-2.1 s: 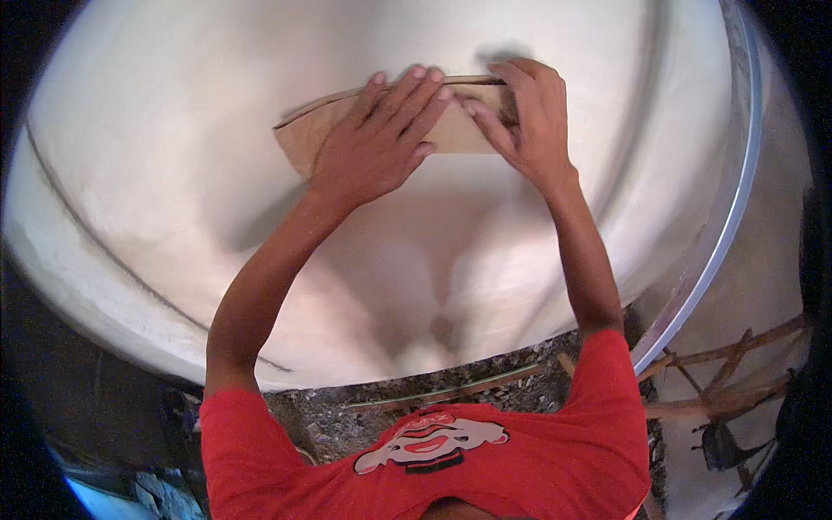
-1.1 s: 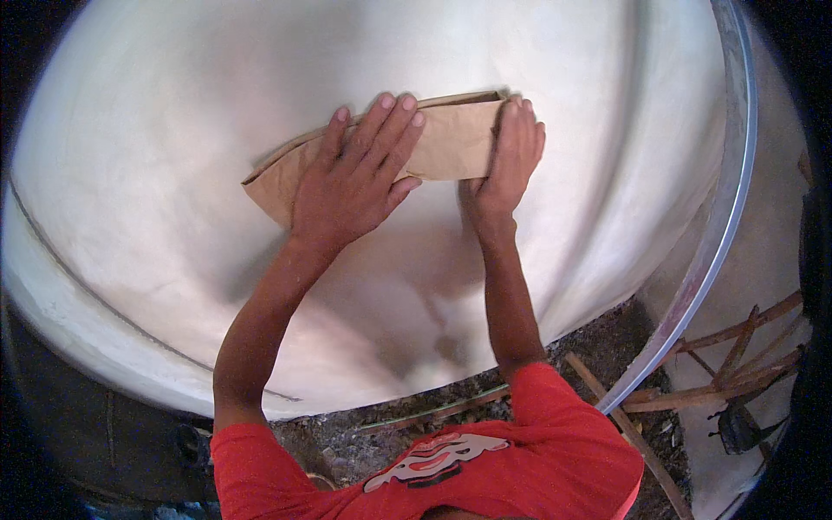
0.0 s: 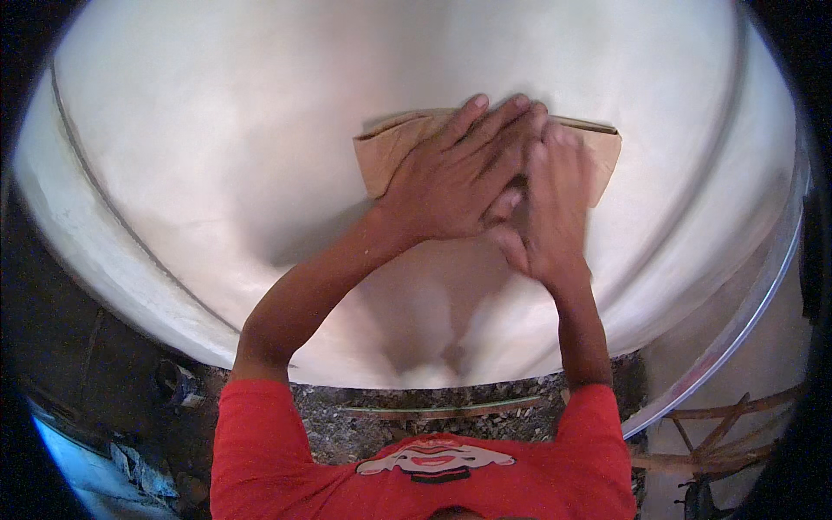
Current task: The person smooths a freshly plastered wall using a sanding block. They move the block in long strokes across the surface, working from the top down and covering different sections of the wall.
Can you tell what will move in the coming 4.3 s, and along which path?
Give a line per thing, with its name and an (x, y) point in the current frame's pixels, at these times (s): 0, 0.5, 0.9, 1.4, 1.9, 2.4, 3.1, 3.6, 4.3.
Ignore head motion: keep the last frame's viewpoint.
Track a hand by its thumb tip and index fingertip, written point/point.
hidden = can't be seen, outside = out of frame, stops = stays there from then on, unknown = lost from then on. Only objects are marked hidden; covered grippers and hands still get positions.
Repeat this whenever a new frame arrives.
folded brown paper pad: (487, 153) (479, 149) (479, 150) (475, 150) (475, 147) (487, 152) (558, 181) (558, 168) (555, 159)
left hand: (514, 193)/(539, 126) (352, 157)/(329, 144) (360, 151)/(345, 160) (378, 206)/(346, 196) (360, 200)/(343, 189) (410, 212)/(392, 217) (550, 188)/(539, 139) (532, 175)/(503, 134) (527, 158)/(516, 121)
right hand: (482, 239)/(533, 139) (471, 179)/(487, 120) (469, 180)/(486, 124) (467, 182)/(487, 122) (463, 182)/(482, 125) (471, 185)/(488, 145) (496, 199)/(498, 181) (535, 199)/(556, 181) (576, 178)/(599, 165)

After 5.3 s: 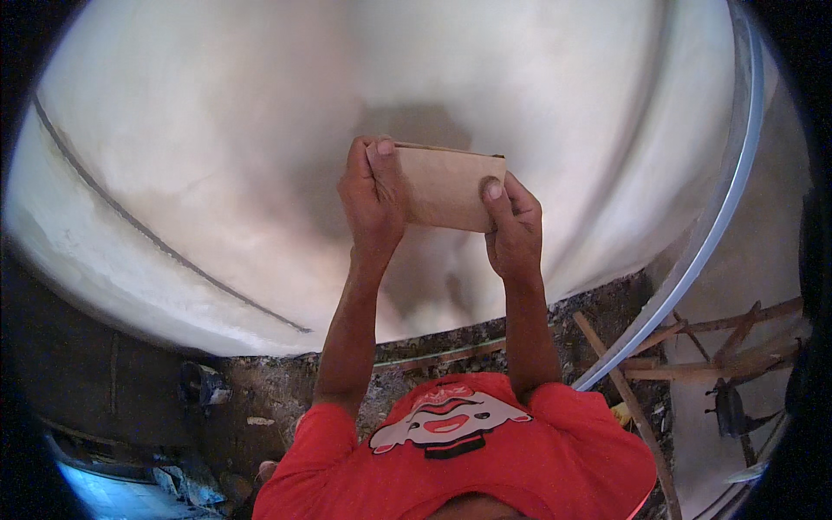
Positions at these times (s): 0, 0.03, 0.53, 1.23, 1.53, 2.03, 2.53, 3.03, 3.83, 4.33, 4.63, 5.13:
folded brown paper pad: (442, 187) (438, 190) (426, 267) (546, 365) (574, 457) outside outside outside outside hidden hidden hidden
left hand: (381, 140)/(390, 151) (376, 145)/(387, 157) (379, 208)/(383, 224) (514, 338)/(531, 327) (565, 438)/(574, 421) outside outside outside unknown
right hand: (493, 179)/(471, 165) (490, 184)/(468, 170) (486, 260)/(465, 249) (586, 390)/(594, 371) (594, 476)/(605, 466) outside outside outside outside unknown

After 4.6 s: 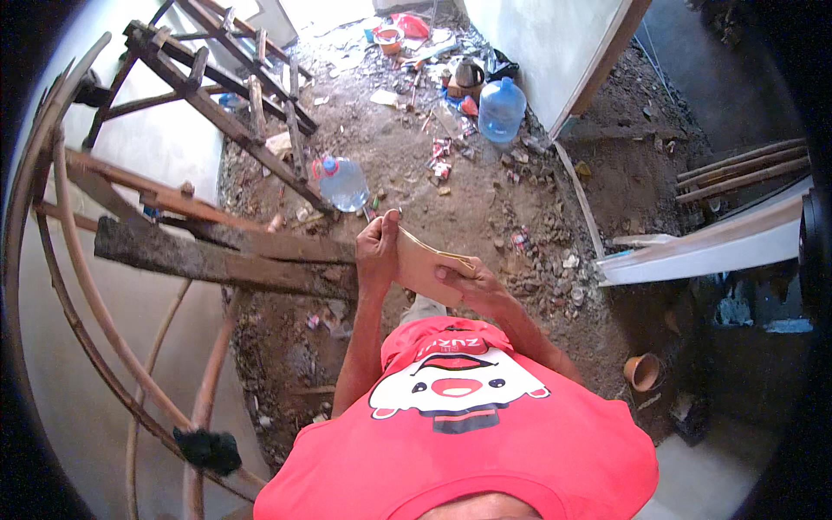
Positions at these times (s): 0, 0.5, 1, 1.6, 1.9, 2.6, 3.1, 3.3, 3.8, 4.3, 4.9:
folded brown paper pad: (426, 268) (372, 112) (371, 41) outside outside outside outside outside outside outside outside
left hand: (389, 209)/(391, 242) (330, 72)/(342, 100) (340, 21)/(347, 35) outside outside outside outside outside outside outside outside
right hand: (436, 275)/(424, 264) (377, 126)/(369, 114) (381, 42)/(377, 44) (310, 2)/outside outside outside outside outside outside outside outside

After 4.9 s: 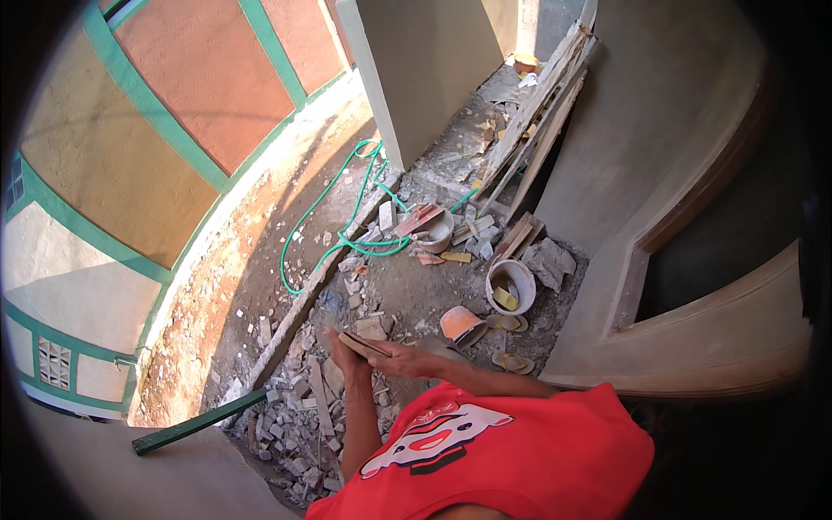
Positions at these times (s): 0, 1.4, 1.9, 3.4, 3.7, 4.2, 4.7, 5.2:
folded brown paper pad: (363, 347) (353, 173) (340, 151) (469, 70) (463, 55) (465, 53) (470, 18) outside
left hand: (324, 329)/(343, 329) (334, 148)/(339, 165) (323, 133)/(329, 148) (408, 34)/(403, 37) (407, 36)/(403, 38) (421, 33)/(415, 34) (442, 23)/(437, 23) (447, 22)/(443, 28)
right hand: (368, 363)/(355, 344) (350, 164)/(347, 173) (338, 139)/(341, 150) (471, 66)/(469, 72) (466, 51)/(465, 57) (468, 49)/(466, 55) (470, 14)/(474, 18) outside

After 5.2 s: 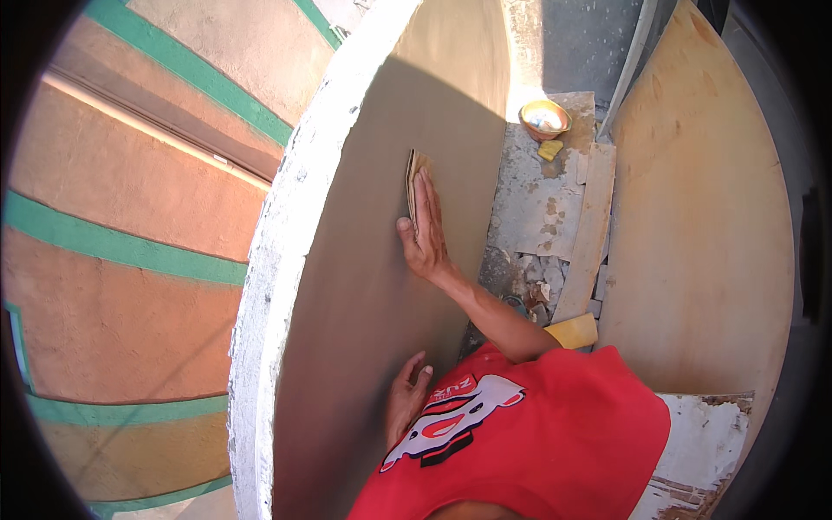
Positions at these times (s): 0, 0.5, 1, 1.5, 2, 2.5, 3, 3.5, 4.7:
folded brown paper pad: (416, 188) (429, 128) (462, 97) (421, 95) (469, 61) (422, 35) (449, 58) (448, 38) (451, 46)
left hand: (429, 367)/(420, 355) (448, 340)/(439, 331) (448, 330)/(438, 321) (460, 306)/(450, 297) (459, 279)/(447, 263) (449, 236)/(433, 206) (422, 188)/(417, 155) (415, 163)/(411, 135) (458, 115)/(461, 99)
right hand: (402, 218)/(419, 174) (414, 152)/(425, 118) (437, 109)/(446, 94) (417, 112)/(430, 86) (450, 64)/(456, 55) (421, 48)/(428, 28) (428, 78)/(436, 56) (432, 59)/(440, 44) (445, 63)/(455, 46)

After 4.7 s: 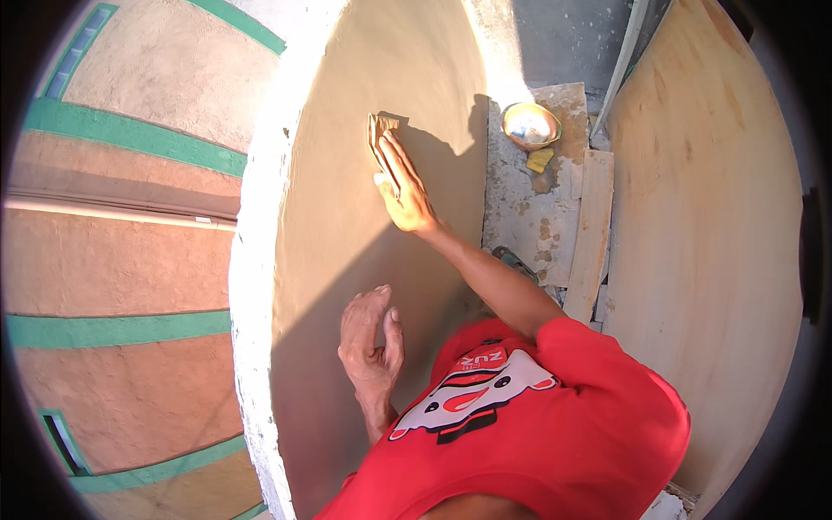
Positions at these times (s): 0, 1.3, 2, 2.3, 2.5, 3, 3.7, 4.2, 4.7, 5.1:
folded brown paper pad: (383, 143) (397, 6) outside outside outside outside outside outside outside (409, 18)
left hand: (388, 315)/(388, 297) (343, 80)/(330, 55) (349, 82)/(320, 57) (342, 59)/(319, 34) (345, 49)/(323, 31) (346, 45)/(324, 25) (343, 48)/(319, 18) (343, 43)/(330, 11) (402, 47)/(390, 24) (419, 62)/(407, 52)
right hand: (379, 176)/(389, 139) (381, 41)/(385, 17) (382, 10)/outside outside (373, 10)/outside outside outside (406, 0)/outside (424, 3)/outside (400, 27)/(411, 11)

